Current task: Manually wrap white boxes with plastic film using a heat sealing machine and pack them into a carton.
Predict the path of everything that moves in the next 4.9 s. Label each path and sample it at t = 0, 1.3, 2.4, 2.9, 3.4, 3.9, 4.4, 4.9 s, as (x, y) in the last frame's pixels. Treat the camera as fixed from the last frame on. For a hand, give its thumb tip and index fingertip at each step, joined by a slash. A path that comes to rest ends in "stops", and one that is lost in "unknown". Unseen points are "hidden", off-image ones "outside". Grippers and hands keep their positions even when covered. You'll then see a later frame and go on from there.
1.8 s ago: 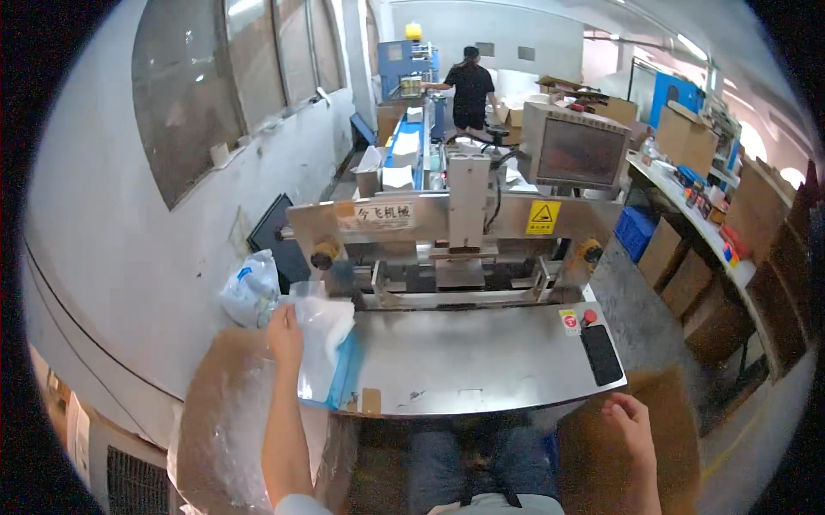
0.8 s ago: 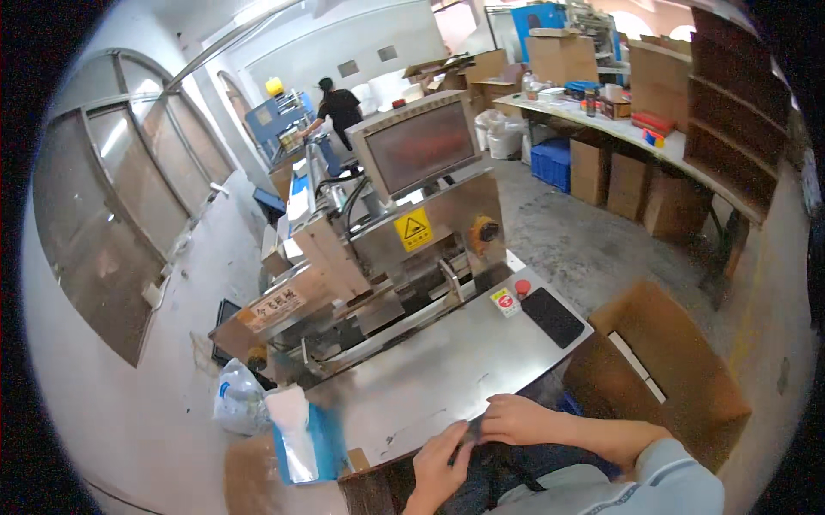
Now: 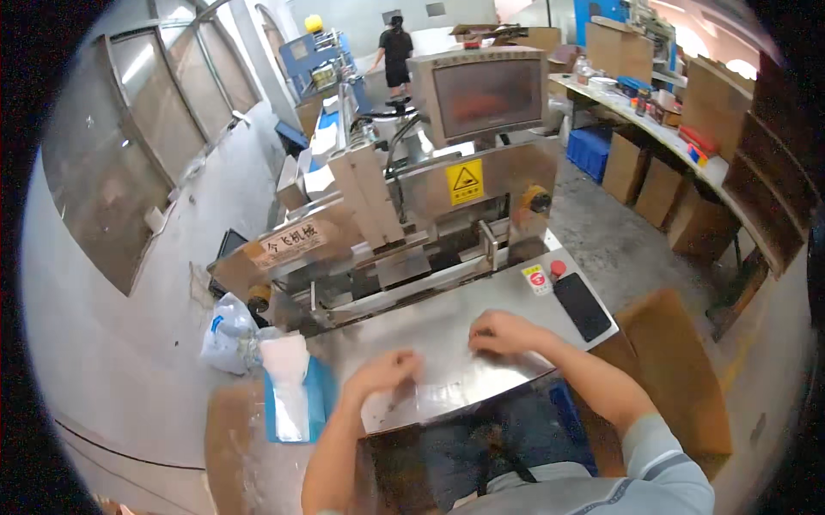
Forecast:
clear plastic bag: (449, 376) (426, 324) (424, 320) (425, 308) hidden hidden hidden hidden
white wrapped tissue pack: hidden hidden hidden (392, 306) (392, 306) (416, 310) (470, 374) (599, 351)
left hand: (422, 360)/(416, 367) (462, 372)/(438, 356) (455, 375)/(433, 360) (438, 373)/(391, 361) (435, 374)/(396, 361) (403, 327)/(382, 325) (461, 377)/(443, 362) (457, 295)/(448, 301)
right hand: (477, 348)/(480, 346) (428, 296)/(425, 267) (422, 282)/(424, 262) (420, 272)/(426, 261) (474, 320)/(475, 302) (455, 312)/(458, 294) (490, 370)/(483, 324) (613, 364)/(624, 322)

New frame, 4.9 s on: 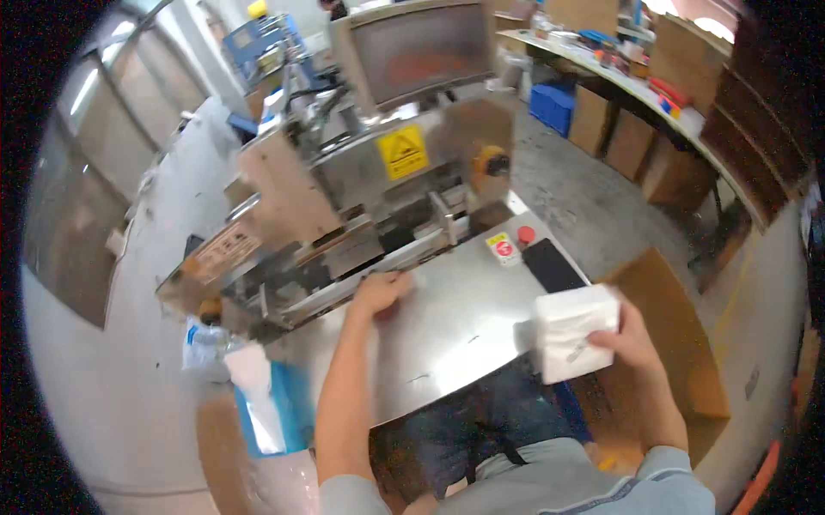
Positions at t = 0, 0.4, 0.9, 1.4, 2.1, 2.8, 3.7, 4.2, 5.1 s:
white wrapped tissue pack: (575, 333) (686, 351) (610, 420) (623, 376) hidden hidden hidden hidden hidden
clear plastic bag: hidden hidden hidden hidden hidden (251, 385) (465, 419) (466, 411) (404, 358)
left hand: (413, 277)/(406, 282) (393, 290)/(387, 284) unknown
right hand: (593, 340)/(601, 290) (681, 360)/(702, 346) (608, 433)/(606, 438) (626, 356)/(626, 350) (611, 326)/(615, 304) (634, 321)/(638, 298) (478, 400)/(479, 390) (474, 412)/(477, 403) (428, 312)/(431, 311)

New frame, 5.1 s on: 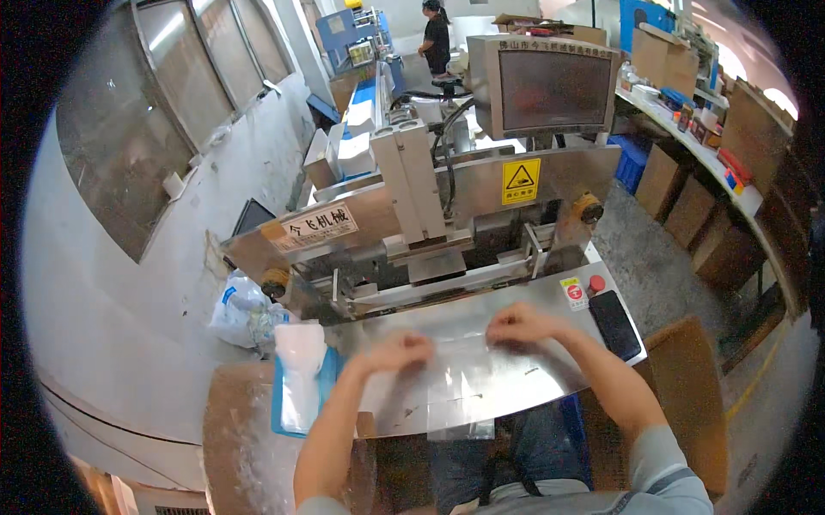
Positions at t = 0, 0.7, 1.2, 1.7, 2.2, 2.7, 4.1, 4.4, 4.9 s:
clear plastic bag: (460, 373) (445, 326) (444, 326) (447, 319) (458, 312) hidden hidden hidden hidden
white wrapped tissue pack: hidden hidden hidden hidden (439, 318) (439, 318) (504, 368) (593, 374) (710, 396)
left hand: (435, 352)/(438, 353) (439, 277)/(422, 261) (480, 380)/(449, 358) (482, 380)/(452, 357) (461, 374)/(414, 359) (459, 378)/(418, 360) (460, 351)/(441, 331) (448, 298)/(433, 307) (465, 338)/(457, 321)
right hand: (495, 335)/(496, 336) (450, 302)/(450, 275) (449, 295)/(447, 269) (449, 281)/(448, 258) (448, 266)/(448, 249) (508, 337)/(505, 313) (523, 357)/(522, 338) (611, 381)/(615, 346) (710, 412)/(730, 395)

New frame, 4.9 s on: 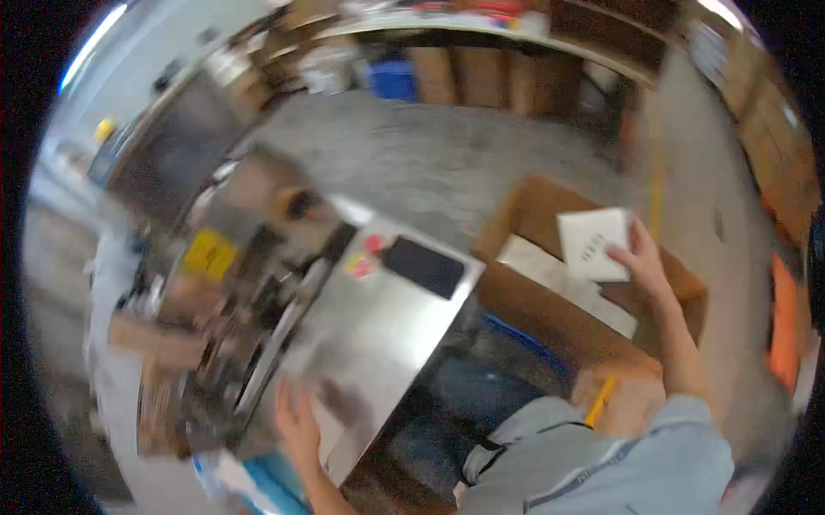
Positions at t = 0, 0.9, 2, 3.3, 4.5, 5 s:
white wrapped tissue pack: (594, 245) (598, 308) hidden hidden hidden hidden
clear plastic bag: hidden hidden hidden (345, 467) (413, 443) (411, 441)
left hand: (306, 393)/(294, 381) (365, 391)/(341, 381) outside (364, 474)/(355, 463) (422, 455)/(407, 432) (417, 455)/(414, 449)
right hand: (613, 249)/(626, 213) (602, 321)/(600, 324) (533, 282)/(525, 258) (378, 479)/(346, 447) (425, 441)/(420, 436) (434, 444)/(431, 433)

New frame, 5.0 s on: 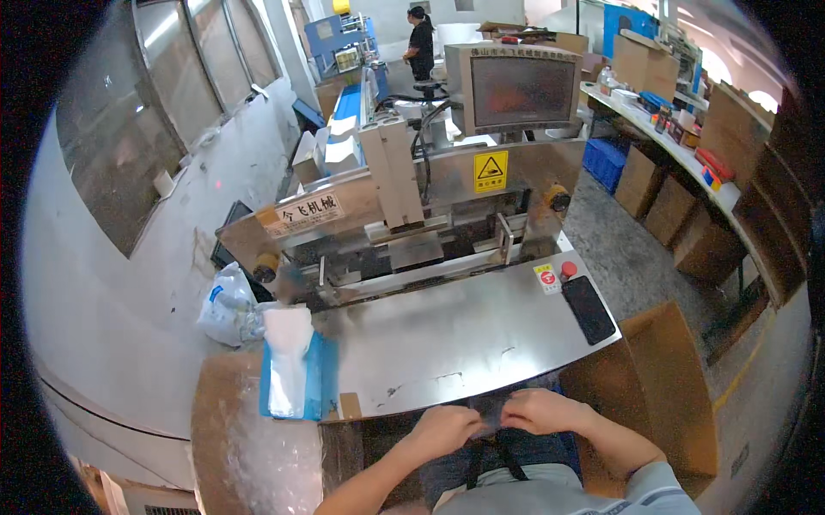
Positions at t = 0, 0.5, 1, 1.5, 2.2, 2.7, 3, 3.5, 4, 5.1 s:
clear plastic bag: (490, 415) (461, 383) (421, 303) (439, 309) (431, 309) (426, 303) hidden hidden hidden hidden
white wrapped tissue pack: hidden hidden hidden hidden hidden hidden (425, 299) (425, 299) (431, 298) (670, 364)
left hand: (484, 428)/(481, 423) (438, 385)/(435, 386) (401, 267)/(399, 268) (448, 333)/(432, 311) (463, 364)/(439, 345) (446, 362)/(410, 343) (431, 362)/(396, 346) (425, 358)/(396, 343) (414, 301)/(405, 304) (410, 286)/(397, 292)
right hand: (508, 427)/(509, 420) (504, 377)/(500, 372) (448, 260)/(451, 262) (437, 281)/(435, 257) (436, 275)/(436, 253) (433, 260)/(435, 245) (429, 258)/(432, 240) (473, 321)/(476, 299) (455, 309)/(458, 292) (679, 377)/(696, 349)

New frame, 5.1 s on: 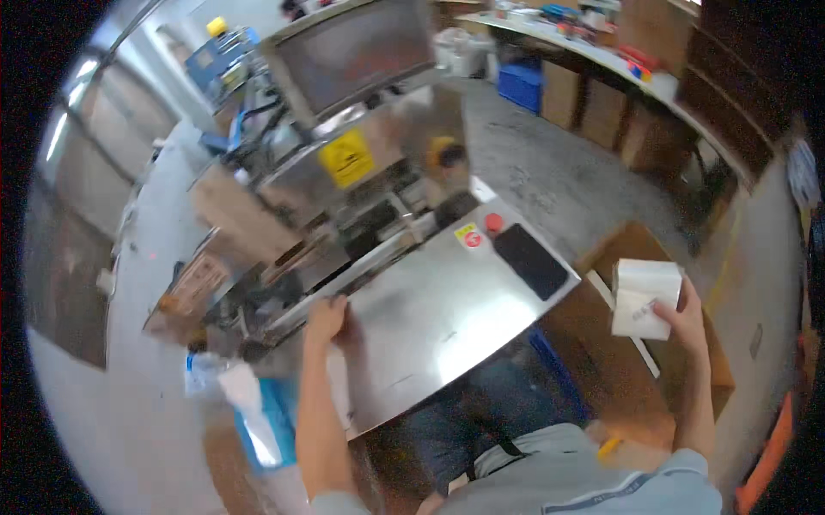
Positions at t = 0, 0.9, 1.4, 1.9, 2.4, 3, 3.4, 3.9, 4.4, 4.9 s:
white wrapped tissue pack: (646, 299) (628, 423) (625, 418) hidden hidden hidden hidden hidden hidden hidden
clear plastic bag: hidden hidden hidden hidden hidden (258, 405) (396, 390) (481, 424) (464, 415) (417, 384)
left hand: (341, 296)/(335, 304) (423, 346)/(402, 328) (413, 349)/(393, 331) (385, 424)/(385, 411) (261, 472)/(264, 474) (231, 389)/(233, 391) (371, 405)/(371, 394) (464, 418)/(462, 420) (465, 426)/(460, 411) (392, 395)/(390, 392)
right hand: (660, 309)/(672, 271) (634, 430)/(637, 434) (621, 395)/(625, 392) (591, 322)/(597, 291) (605, 307)/(612, 278) (614, 313)/(617, 289) (447, 390)/(436, 343) (478, 407)/(483, 396) (481, 418)/(488, 405) (449, 360)/(451, 356)

